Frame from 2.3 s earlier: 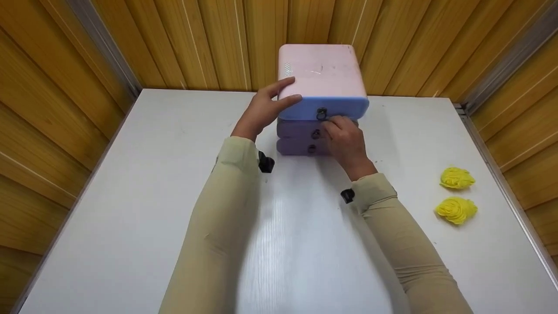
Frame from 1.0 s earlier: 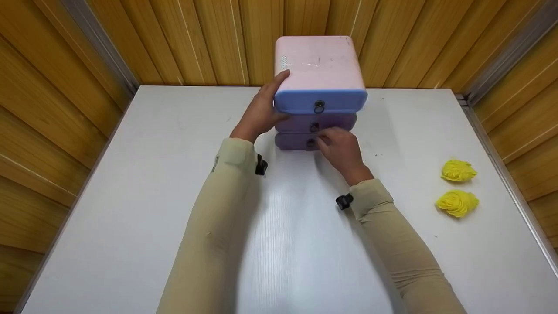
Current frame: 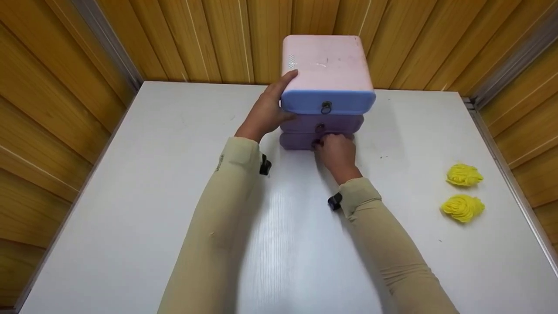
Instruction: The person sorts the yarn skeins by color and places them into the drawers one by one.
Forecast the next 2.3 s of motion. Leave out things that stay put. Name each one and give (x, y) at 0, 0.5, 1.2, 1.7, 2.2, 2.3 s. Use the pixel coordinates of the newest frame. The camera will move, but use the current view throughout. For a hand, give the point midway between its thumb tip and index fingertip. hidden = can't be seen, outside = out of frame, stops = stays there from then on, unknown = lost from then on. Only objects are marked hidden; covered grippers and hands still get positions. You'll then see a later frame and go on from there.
purple plastic drawer with ring pull: (312, 141) (312, 142) (315, 147) (316, 151) (317, 155) (318, 155)
right hand: (323, 149) (325, 151) (327, 158) (327, 166) (326, 170) (327, 171)

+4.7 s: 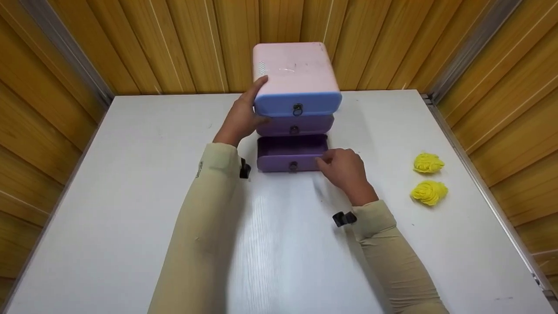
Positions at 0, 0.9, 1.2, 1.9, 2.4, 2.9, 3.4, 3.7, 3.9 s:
right hand: (323, 163) (353, 153) (362, 152) (384, 150) (396, 148) (407, 148) (419, 150) (419, 153) (419, 156)

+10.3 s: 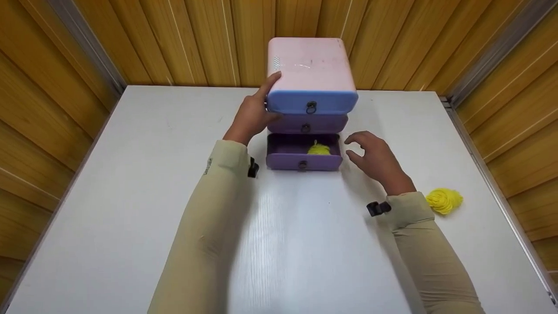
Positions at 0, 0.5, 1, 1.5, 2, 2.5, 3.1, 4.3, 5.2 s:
yellow yarn skein: (444, 201) (444, 201) (444, 201) (444, 201) (444, 201) (444, 201) (444, 201) (416, 175) (382, 156)
right hand: (351, 151) (366, 155) (383, 158) (397, 163) (412, 168) (425, 179) (433, 195) (419, 175) (382, 157)

